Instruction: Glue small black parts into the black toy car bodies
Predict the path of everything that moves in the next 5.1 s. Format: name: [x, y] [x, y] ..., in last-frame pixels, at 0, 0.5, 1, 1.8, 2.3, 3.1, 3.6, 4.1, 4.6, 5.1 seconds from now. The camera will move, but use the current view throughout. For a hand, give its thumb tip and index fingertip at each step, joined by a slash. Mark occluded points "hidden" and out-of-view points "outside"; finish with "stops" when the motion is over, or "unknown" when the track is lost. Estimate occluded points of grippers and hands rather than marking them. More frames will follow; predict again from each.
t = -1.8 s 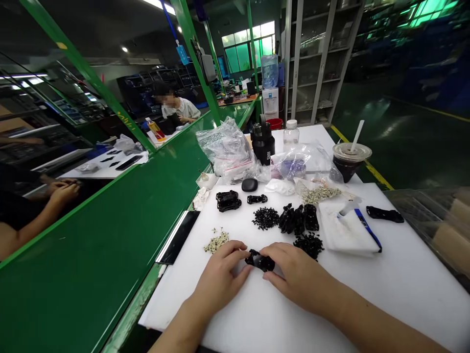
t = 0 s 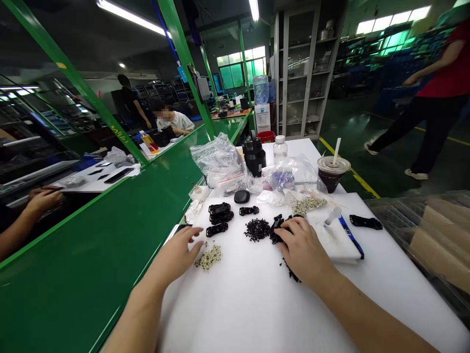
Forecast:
black toy car body: [276, 229] [272, 228] [269, 232] [273, 235] [250, 280] [263, 285] [264, 279] [254, 275] stops
clear glue syringe with blue tip: [333, 216] [333, 216] [333, 216] [336, 204] [327, 205] [309, 227] [304, 255] [350, 217] [326, 221] [318, 251]
left hand: [204, 241]/[205, 231] [199, 262]/[207, 255] [258, 251]/[266, 222] [268, 249]/[277, 217] [243, 299]/[256, 252] [268, 299]/[267, 256] [264, 284]/[271, 269] [239, 271]/[263, 260] [270, 272]/[252, 246] [247, 284]/[261, 249]
right hand: [282, 240]/[274, 232] [277, 239]/[271, 236] [280, 244]/[277, 249] [330, 210]/[337, 188] [319, 205]/[315, 199] [317, 214]/[302, 229] [316, 227]/[306, 272] [357, 194]/[344, 226] [318, 199]/[325, 225] [340, 229]/[324, 264]

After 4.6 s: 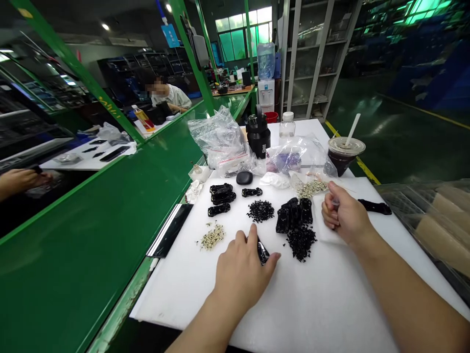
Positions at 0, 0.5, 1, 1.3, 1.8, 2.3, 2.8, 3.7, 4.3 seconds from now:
clear glue syringe with blue tip: [334, 203] [331, 232] [279, 218] [268, 223] [265, 223] [264, 224] [264, 225] [330, 193] [267, 225]
left hand: [272, 251]/[254, 226] [248, 262]/[263, 229] [256, 260]/[258, 225] [256, 260]/[254, 218] [256, 259]/[255, 218] [256, 260]/[255, 218] [255, 259]/[255, 219] [258, 253]/[254, 220] [258, 258]/[259, 225]
right hand: [328, 180]/[333, 207] [363, 210]/[335, 245] [280, 194]/[279, 234] [264, 201]/[269, 235] [264, 203]/[267, 236] [258, 212]/[266, 238] [257, 213]/[265, 240] [322, 177]/[331, 195] [281, 197]/[268, 237]

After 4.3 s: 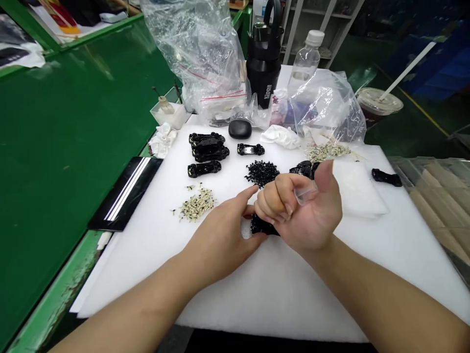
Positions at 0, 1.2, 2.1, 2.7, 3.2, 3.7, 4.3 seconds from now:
clear glue syringe with blue tip: [303, 194] [289, 198] [287, 213] [366, 160] stops
thin pale pick-up stick: hidden hidden hidden hidden hidden [168, 220] [146, 221]
left hand: [261, 233]/[263, 193] [259, 231]/[265, 207] [258, 230]/[261, 199] [212, 218]/[213, 193] [186, 216]/[188, 206] [186, 210]/[186, 210] [154, 222]/[169, 208]
right hand: [348, 148]/[298, 213] [283, 176]/[290, 216] [315, 206]/[298, 227] [360, 138]/[373, 136] [272, 245]/[267, 218] [275, 241]/[260, 221] [280, 237]/[258, 222]

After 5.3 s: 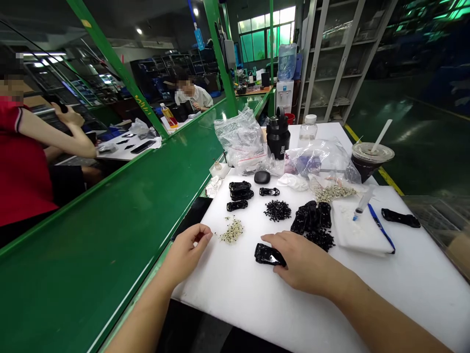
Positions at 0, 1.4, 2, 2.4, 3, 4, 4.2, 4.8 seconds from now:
thin pale pick-up stick: [201, 240] hidden hidden hidden hidden [247, 256] [246, 254] hidden
left hand: [211, 234]/[211, 240] [238, 258]/[239, 263] [249, 248]/[253, 249] [249, 249]/[252, 251] [251, 251]/[254, 251] [248, 255]/[255, 253] [246, 255]/[255, 251] [247, 258]/[255, 252]
right hand: [278, 265]/[262, 240] [274, 266]/[264, 251] [276, 264]/[268, 251] [275, 264]/[272, 255] stops

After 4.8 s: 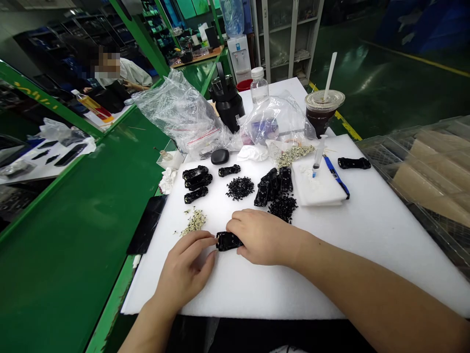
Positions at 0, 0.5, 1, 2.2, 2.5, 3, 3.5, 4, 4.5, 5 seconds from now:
thin pale pick-up stick: hidden hidden hidden hidden [161, 241] [185, 248] [206, 248] hidden hidden hidden
left hand: [210, 251]/[217, 242] [217, 249]/[222, 224] [177, 195]/[171, 182] [167, 238]/[174, 232] [174, 235]/[176, 236] [193, 244]/[196, 242] [209, 246]/[217, 246] [212, 246]/[219, 243] [211, 245]/[219, 247] [213, 244]/[217, 247]
right hand: [239, 246]/[236, 239] [240, 248]/[234, 239] [242, 248]/[222, 223] [243, 248]/[230, 239] [244, 248]/[229, 240] [243, 249]/[230, 241] [244, 246]/[236, 243] [244, 245]/[236, 242] [243, 246]/[237, 243] [241, 243]/[230, 241]

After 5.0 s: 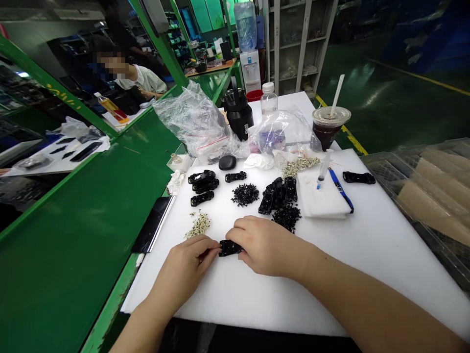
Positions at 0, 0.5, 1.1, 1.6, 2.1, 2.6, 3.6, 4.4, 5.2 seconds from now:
thin pale pick-up stick: hidden hidden hidden hidden [210, 259] [210, 252] hidden [184, 240] hidden
left hand: [217, 248]/[220, 252] [214, 251]/[222, 250] [214, 259]/[221, 253] [213, 258]/[221, 253] [211, 258]/[220, 251] [215, 251]/[218, 251] [213, 247]/[215, 251] [183, 237]/[187, 244] [199, 250]/[207, 243]
right hand: [244, 249]/[233, 246] [245, 248]/[235, 245] [245, 249]/[239, 248] [246, 248]/[235, 247] [247, 250]/[238, 248] [245, 250]/[238, 248] [245, 250]/[237, 247] [247, 255]/[236, 251] [317, 163]/[330, 136]

